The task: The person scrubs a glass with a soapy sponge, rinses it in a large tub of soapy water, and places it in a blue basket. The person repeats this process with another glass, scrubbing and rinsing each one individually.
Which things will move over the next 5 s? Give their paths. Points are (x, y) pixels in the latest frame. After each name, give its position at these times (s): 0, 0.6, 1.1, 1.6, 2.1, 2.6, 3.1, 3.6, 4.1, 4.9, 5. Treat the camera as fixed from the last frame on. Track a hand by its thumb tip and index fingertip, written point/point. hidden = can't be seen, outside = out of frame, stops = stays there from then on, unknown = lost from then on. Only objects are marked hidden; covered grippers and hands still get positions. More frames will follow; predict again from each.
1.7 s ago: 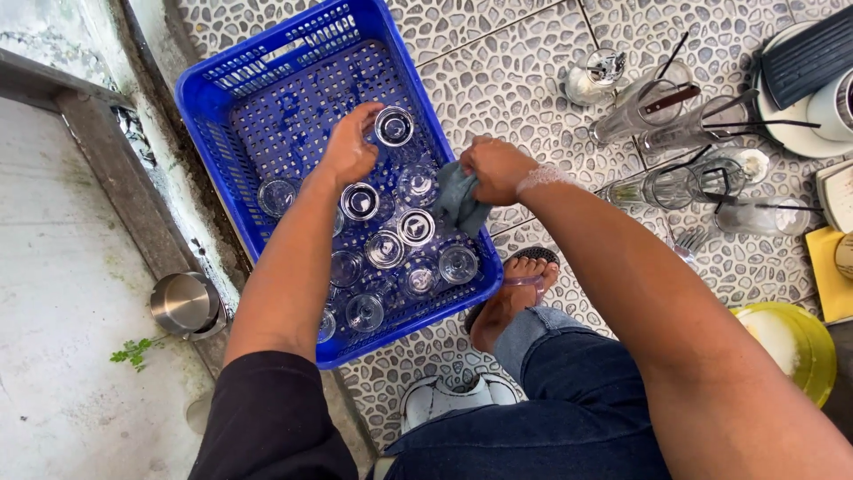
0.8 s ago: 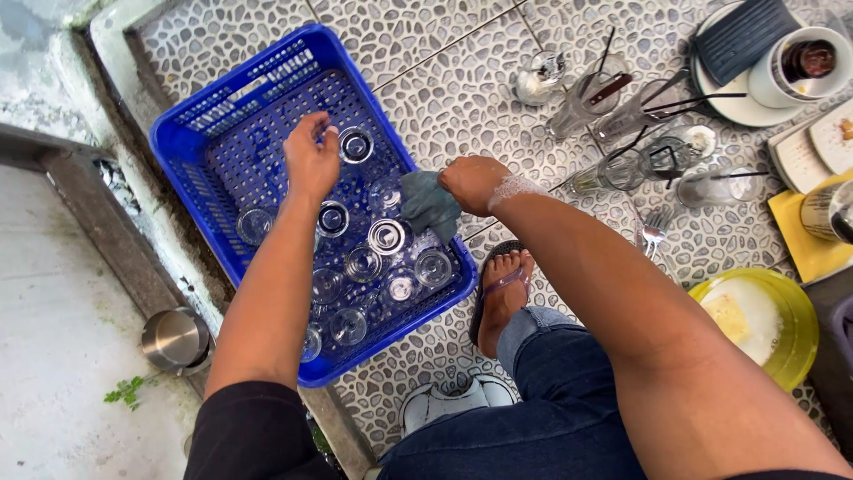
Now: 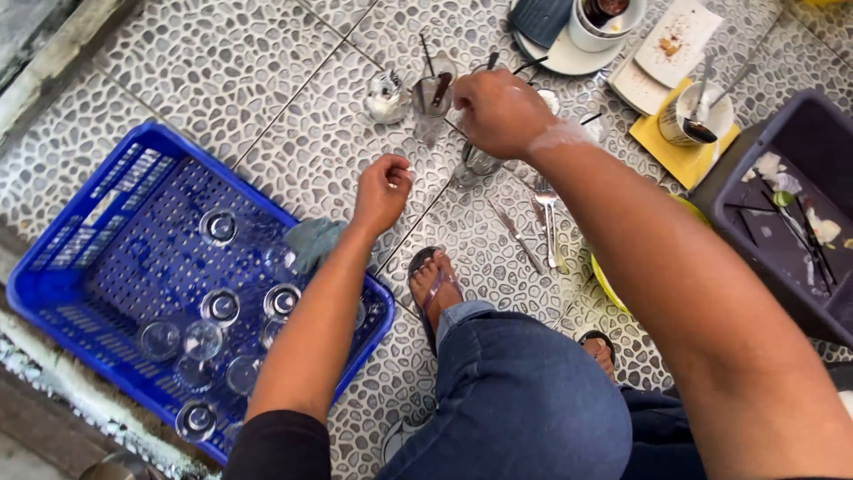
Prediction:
tall clear glass: (475, 163) (484, 160) (479, 171) (533, 198) (688, 197) (770, 202) (783, 221) (829, 223) outside outside outside
black straw: (478, 133) (478, 133) (471, 152) (562, 155) (785, 165) (840, 222) hidden hidden hidden hidden hidden
left hand: (404, 177)/(407, 166) (474, 181)/(471, 139) (481, 180)/(482, 162) (554, 214)/(543, 184) (704, 221)/(705, 188) (800, 218)/(787, 201) (834, 225)/(813, 231) (817, 222)/(838, 210) outside outside outside
right hand: (477, 110)/(462, 124) (479, 186)/(474, 173) (474, 190)/(474, 192) (547, 160)/(550, 169) (831, 130)/(822, 159) outside (825, 212)/(801, 207) (815, 219)/(798, 205) outside outside outside

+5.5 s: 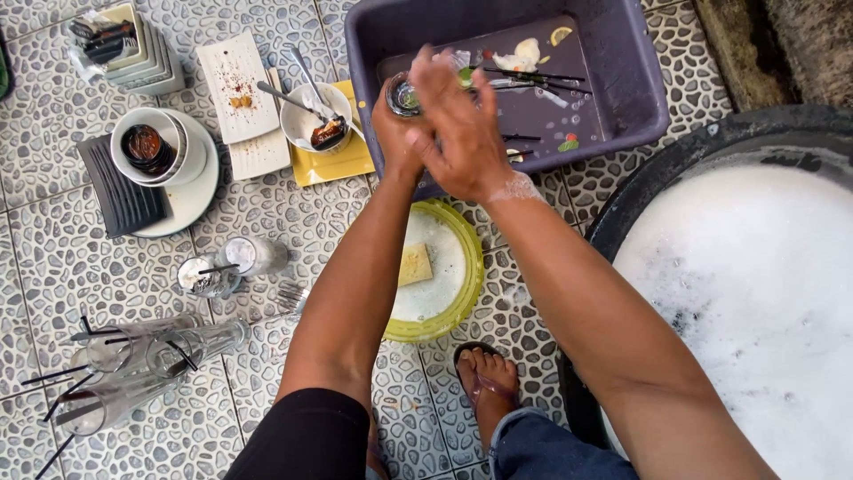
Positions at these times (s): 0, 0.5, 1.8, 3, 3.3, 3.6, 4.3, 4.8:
tall clear glass: (407, 99) (422, 117) (436, 120) (510, 139) (456, 119) (441, 81) (486, 134) (587, 199)
left hand: (435, 103)/(421, 84) (450, 118)/(430, 93) (382, 85)/(408, 110) (473, 114)/(488, 132) (444, 83)/(418, 88) (470, 74)/(430, 60) (444, 100)/(460, 127) (546, 146)/(549, 175)
right hand: (413, 130)/(422, 65) (431, 65)/(440, 5) (628, 92)/(638, 92) (596, 111)/(592, 110) (614, 110)/(616, 101) (705, 194)/(716, 179) (644, 228)/(646, 223) (722, 269)/(727, 260)

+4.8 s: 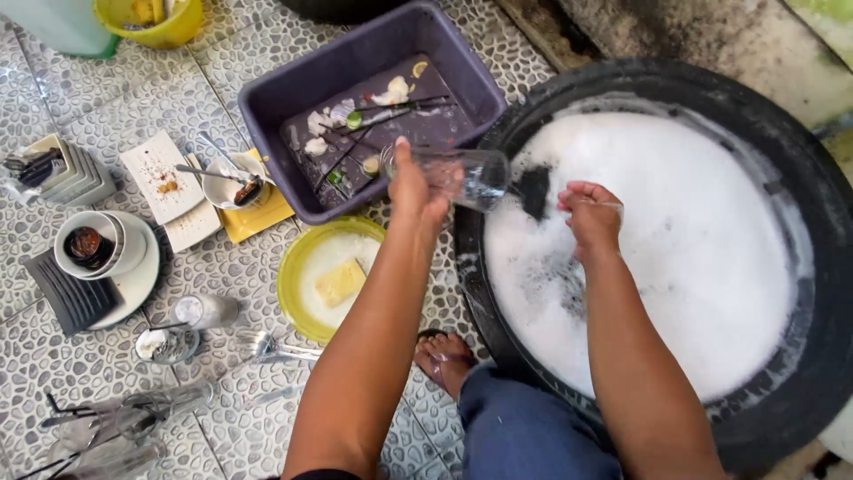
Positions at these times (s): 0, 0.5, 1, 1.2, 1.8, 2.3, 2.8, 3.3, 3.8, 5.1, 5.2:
tall clear glass: (450, 175) (550, 224) (556, 267) (585, 245) (581, 210) (560, 214) (354, 255) (319, 332) (318, 323) (331, 298) (332, 303)
yellow sponge: (340, 283) (340, 283) (340, 283) (340, 283) (340, 283) (340, 283) (340, 283) (333, 284) (333, 269) (293, 270) (293, 275)
left hand: (399, 143)/(420, 167) (556, 196)/(521, 202) (559, 257)/(550, 269) (578, 216)/(564, 223) (620, 241)/(591, 215) (557, 183)/(553, 197) (297, 255)/(340, 248) (267, 335)/(302, 326) (272, 305)/(292, 310) (263, 289)/(281, 272) (262, 285)/(282, 268)
right hand: (569, 197)/(570, 189) (579, 243)/(574, 236) (571, 275)/(570, 284) (586, 250)/(575, 259) (606, 242)/(572, 242) (634, 231)/(601, 268) (380, 217)/(384, 217) (349, 290)/(327, 268) (329, 266)/(328, 252) (302, 296)/(284, 279) (304, 284)/(293, 269)

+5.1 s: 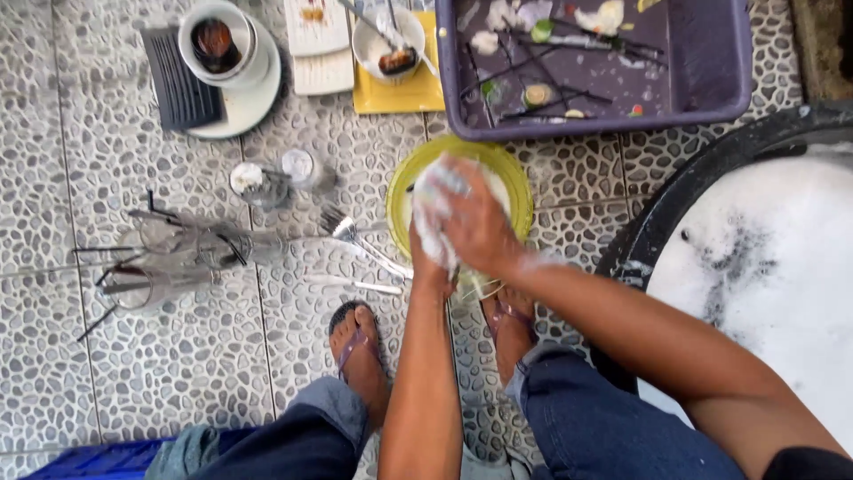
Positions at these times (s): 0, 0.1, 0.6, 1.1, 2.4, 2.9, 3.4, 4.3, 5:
tall clear glass: (456, 233) (455, 239) (420, 209) (424, 213) (473, 224) (432, 215) (428, 212) (469, 221) (479, 221)
yellow sponge: (443, 189) (436, 193) (446, 228) (439, 239) (461, 171) (463, 218) (459, 226) (454, 170) (470, 166)
left hand: (397, 191)/(413, 178) (398, 186)/(417, 175) (399, 185)/(418, 176) (396, 187)/(405, 180) (425, 169)/(450, 161) (412, 180)/(411, 167) (395, 176)/(409, 170) (429, 167)/(449, 163) (449, 174)/(443, 162)
right hand: (436, 220)/(426, 192) (442, 207)/(434, 184) (445, 239)/(435, 222) (439, 250)/(429, 227) (463, 186)/(463, 180) (462, 234)/(452, 214) (456, 250)/(444, 223) (469, 195)/(457, 161) (481, 175)/(476, 150)

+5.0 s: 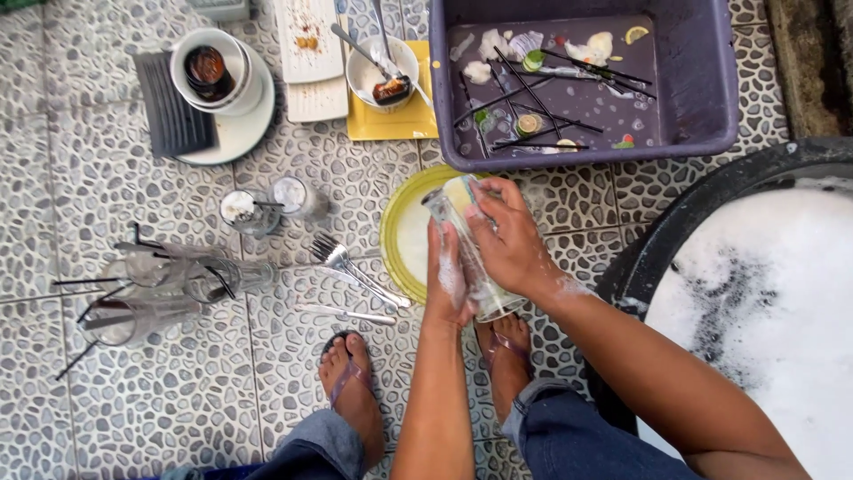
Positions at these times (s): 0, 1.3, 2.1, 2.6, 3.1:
tall clear glass: (472, 253) (478, 254) (470, 273) (472, 273) (455, 251)
yellow sponge: (462, 197) (459, 206) (467, 200) (457, 203) (493, 227)
left hand: (442, 208)/(436, 193) (489, 247)/(452, 203) (495, 256)/(478, 238) (490, 239)/(471, 225) (454, 226)/(451, 209)
right hand: (474, 209)/(469, 182) (457, 233)/(442, 210) (472, 205)/(465, 195) (466, 229)/(449, 208) (492, 244)/(477, 224)

